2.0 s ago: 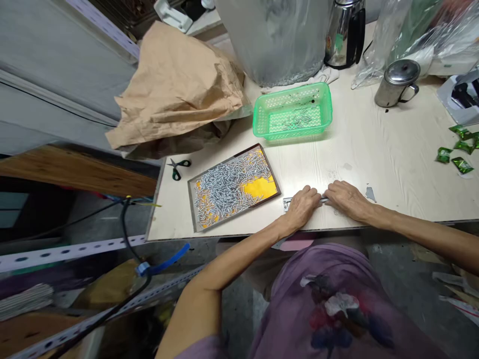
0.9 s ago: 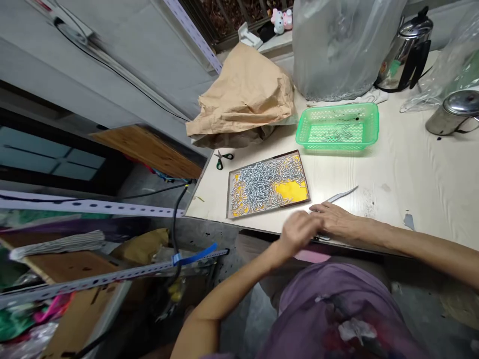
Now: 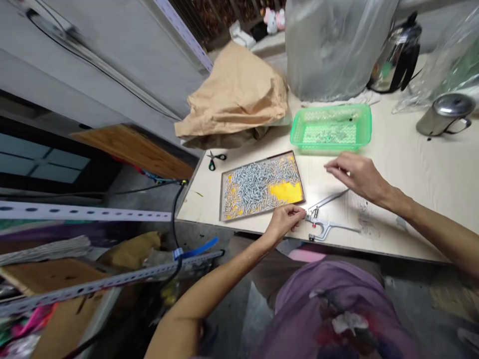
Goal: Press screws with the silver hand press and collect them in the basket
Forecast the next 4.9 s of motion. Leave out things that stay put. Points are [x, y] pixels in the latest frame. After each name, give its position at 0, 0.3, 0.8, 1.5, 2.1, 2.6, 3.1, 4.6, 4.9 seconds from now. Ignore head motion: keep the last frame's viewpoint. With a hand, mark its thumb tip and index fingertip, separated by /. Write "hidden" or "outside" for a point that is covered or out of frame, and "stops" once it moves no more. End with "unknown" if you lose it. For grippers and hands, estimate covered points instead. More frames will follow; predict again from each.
small silver screw: [307, 212] [313, 227] [313, 231] [313, 232] [313, 230] hidden hidden hidden hidden
left hand: [306, 213]/[304, 216] [314, 227]/[310, 231] [316, 231]/[311, 236] [313, 233]/[312, 237] [313, 230]/[310, 230] [336, 226]/[339, 206] [340, 223]/[338, 217] [291, 186]/[293, 188] [290, 185]/[292, 186]
right hand: [328, 170]/[324, 171] [340, 228]/[340, 228] [344, 228]/[341, 235] [334, 234]/[327, 198] [338, 223]/[328, 204] [343, 224]/[341, 212] [343, 218]/[344, 222] [334, 139]/[333, 127] [319, 166]/[315, 168]

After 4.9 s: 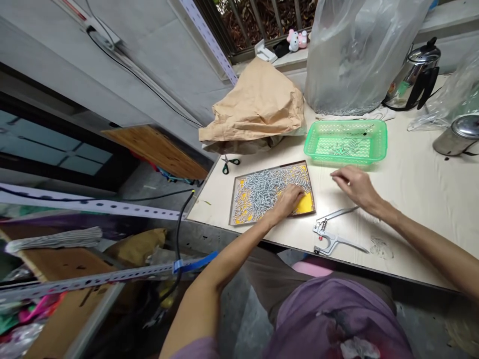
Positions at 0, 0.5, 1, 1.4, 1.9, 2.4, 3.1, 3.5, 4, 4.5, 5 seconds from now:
small silver screw: hidden [295, 196] [312, 232] [322, 238] [319, 242] [319, 243] hidden hidden hidden hidden hidden
left hand: [301, 193]/[303, 194] [298, 196]/[296, 197] [313, 232]/[308, 232] [322, 238]/[318, 245] [318, 244]/[315, 250] [321, 245]/[314, 249] [349, 243]/[353, 221] [352, 237]/[345, 236] [359, 257]/[365, 241] [356, 283]/[360, 275] [309, 206]/[307, 206]
right hand: [333, 177]/[329, 179] [295, 194]/[295, 197] [328, 220]/[325, 223] [353, 245]/[349, 247] [358, 247]/[351, 251] [348, 245]/[342, 209] [352, 242]/[351, 224] [354, 235]/[356, 239] [362, 220]/[359, 220] [321, 243]/[323, 243] [322, 212]/[318, 215]

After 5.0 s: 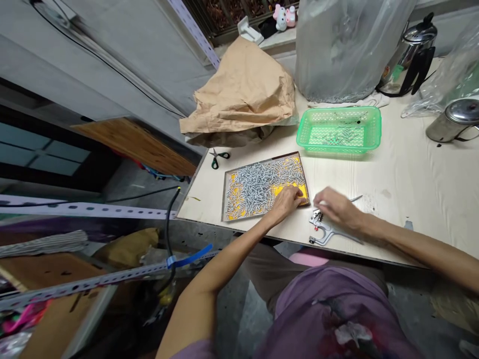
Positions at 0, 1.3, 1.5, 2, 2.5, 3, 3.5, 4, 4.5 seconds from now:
small silver screw: [303, 196] [312, 229] [316, 230] [317, 234] [317, 234] hidden hidden hidden hidden
left hand: [303, 198]/[302, 198] [314, 229]/[309, 232] [320, 231]/[312, 234] [320, 235]/[315, 238] [323, 234]/[313, 239] [333, 233]/[332, 208] [342, 227]/[340, 223] [346, 240]/[351, 223] [362, 281]/[363, 261]
right hand: [317, 204]/[313, 207] [342, 234]/[340, 233] [341, 235]/[340, 235] [348, 231]/[343, 233] [337, 232]/[331, 201] [340, 227]/[336, 213] [347, 224]/[350, 225] [352, 217]/[351, 213] [317, 228]/[317, 229]

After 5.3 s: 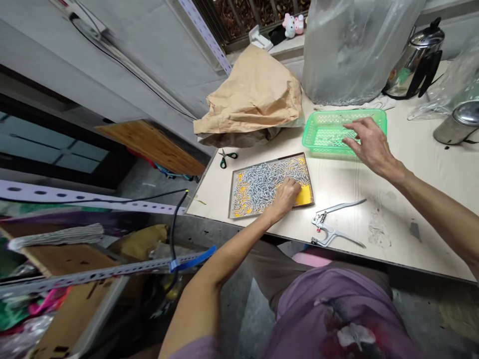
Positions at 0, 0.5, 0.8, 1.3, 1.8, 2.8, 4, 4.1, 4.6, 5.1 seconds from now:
small silver screw: hidden hidden hidden hidden hidden hidden hidden hidden [302, 188] [317, 229]
left hand: [298, 188]/[299, 193] [321, 232]/[315, 237] [321, 234]/[315, 238] [319, 235]/[316, 241] [320, 235]/[314, 241] [345, 232]/[341, 231] [294, 189]/[295, 192] [298, 184]/[298, 186] [300, 190]/[301, 193] [315, 232]/[313, 235]
right hand: [342, 136]/[339, 131] [346, 238]/[346, 239] [351, 232]/[349, 238] [350, 233]/[347, 235] [348, 229]/[340, 205] [355, 229]/[353, 235] [312, 232]/[317, 235] [312, 229]/[315, 234] [333, 142]/[329, 139] [343, 237]/[344, 239]

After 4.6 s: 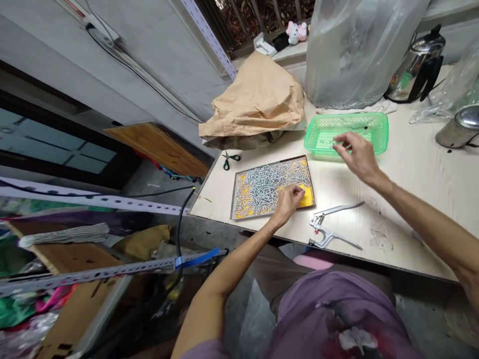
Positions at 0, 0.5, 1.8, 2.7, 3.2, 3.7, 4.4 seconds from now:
silver hand press: [326, 226] [328, 225] [329, 223] [328, 223] [338, 221] [336, 224] [327, 225]
small silver screw: [304, 190] [318, 232] [319, 235] [318, 235] hidden hidden hidden
left hand: [301, 193]/[303, 196] [317, 234]/[314, 238] [316, 237]/[316, 242] [314, 237]/[313, 244] [343, 232]/[347, 210] [347, 229]/[343, 228] [367, 264]/[366, 240]
right hand: [334, 145]/[331, 142] [344, 239]/[346, 242] [354, 235]/[345, 240] [347, 231]/[345, 216] [353, 234]/[349, 214] [352, 225]/[355, 230] [348, 204]/[347, 207]

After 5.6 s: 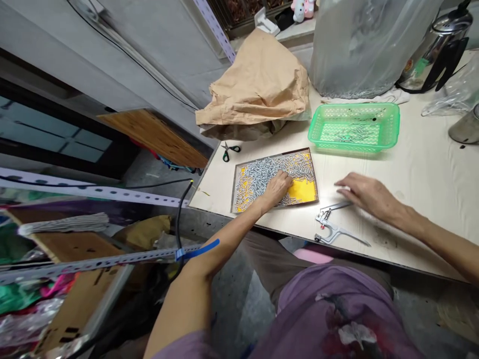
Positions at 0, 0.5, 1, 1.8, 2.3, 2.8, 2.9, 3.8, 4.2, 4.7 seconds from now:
silver hand press: [331, 223] [334, 220] [338, 212] [336, 216] [335, 218] [335, 219] [335, 219] [345, 220] [346, 220] [336, 218]
small silver screw: hidden [320, 217] [327, 223] [328, 231] [327, 232] [327, 232] [326, 231] hidden hidden hidden
left hand: [291, 182]/[289, 186] [319, 218]/[316, 217] [330, 224]/[324, 227] [329, 236]/[323, 239] [330, 235]/[325, 239] [327, 235]/[321, 243] [327, 230]/[320, 235] [357, 227]/[355, 221] [358, 227]/[358, 217] [373, 262]/[373, 237]
right hand: [340, 189]/[334, 189] [350, 232]/[352, 237] [357, 219]/[356, 227] [348, 231]/[343, 203] [349, 227]/[344, 204] [350, 223]/[347, 210] [349, 222]/[347, 211] [364, 222]/[364, 224] [362, 226]/[362, 219] [361, 200]/[364, 200]

